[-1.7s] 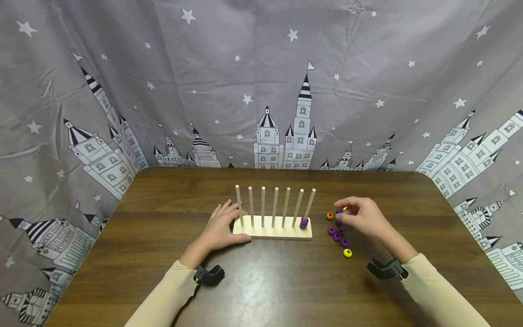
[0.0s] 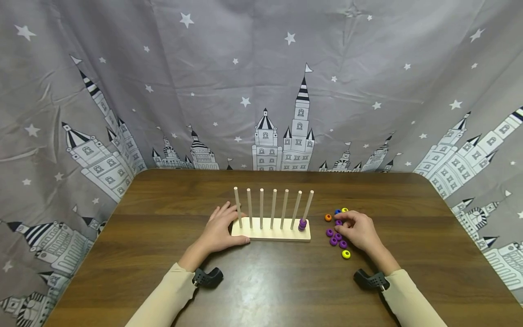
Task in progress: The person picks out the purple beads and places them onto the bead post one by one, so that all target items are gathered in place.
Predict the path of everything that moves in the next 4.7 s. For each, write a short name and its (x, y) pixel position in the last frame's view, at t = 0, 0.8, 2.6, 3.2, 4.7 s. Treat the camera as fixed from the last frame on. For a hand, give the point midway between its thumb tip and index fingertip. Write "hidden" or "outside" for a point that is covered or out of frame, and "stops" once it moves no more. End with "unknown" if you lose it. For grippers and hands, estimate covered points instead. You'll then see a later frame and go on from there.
purple bead: (338, 223) (341, 221) (331, 201) (323, 188) (311, 194)
right hand: (326, 223) (328, 221) (319, 202) (310, 191) (299, 196)

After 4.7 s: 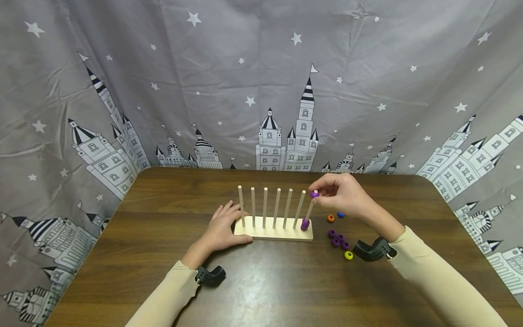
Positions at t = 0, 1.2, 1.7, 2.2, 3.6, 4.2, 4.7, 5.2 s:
purple bead: (315, 194) (306, 220) stops
right hand: (303, 196) (307, 196) (311, 198) (324, 209) (341, 239) (335, 243) stops

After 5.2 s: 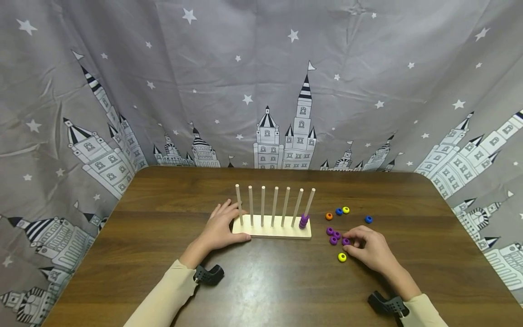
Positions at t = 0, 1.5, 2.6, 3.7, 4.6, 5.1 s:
purple bead: (346, 242) (350, 238) (344, 209) (327, 184) (315, 187) (313, 191)
right hand: (334, 242) (338, 238) (332, 210) (315, 187) (303, 190) (302, 193)

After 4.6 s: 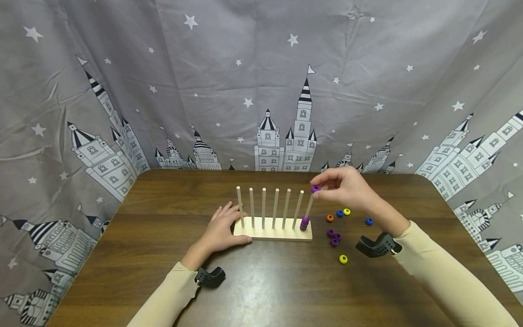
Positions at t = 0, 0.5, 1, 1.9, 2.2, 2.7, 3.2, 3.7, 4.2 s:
purple bead: (315, 189) (314, 192) (313, 194) (306, 216) stops
right hand: (304, 192) (302, 195) (303, 195) (310, 196) (315, 200) (325, 217) (330, 231) (326, 234) (326, 236)

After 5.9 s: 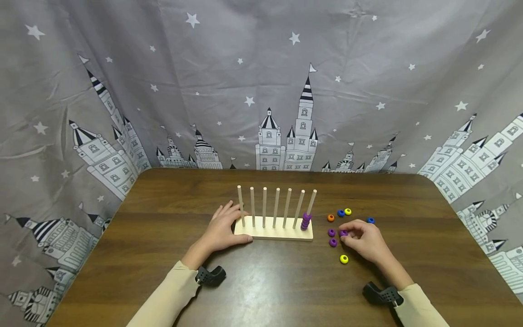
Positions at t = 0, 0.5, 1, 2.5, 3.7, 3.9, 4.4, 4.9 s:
purple bead: (344, 233) (344, 220) (331, 217) (331, 217) (189, 312) (191, 311) (197, 318) (199, 321)
right hand: (331, 234) (331, 221) (332, 204) (218, 297) (182, 316) (184, 316) (186, 321) (188, 324)

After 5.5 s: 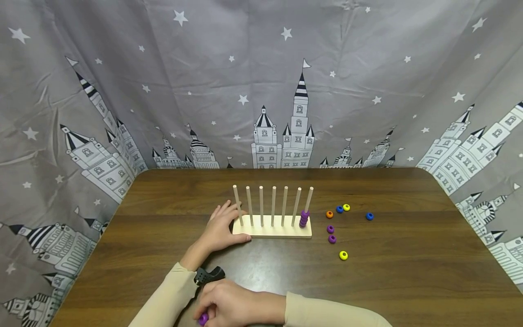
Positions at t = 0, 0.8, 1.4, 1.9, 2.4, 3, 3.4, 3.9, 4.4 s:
purple bead: (203, 319) (261, 282) (296, 250) (314, 226) (324, 194) (314, 186) (311, 187) (309, 200) (306, 210)
right hand: (192, 320) (248, 285) (284, 253) (302, 229) (311, 197) (302, 188) (301, 190) (298, 202) (297, 212)

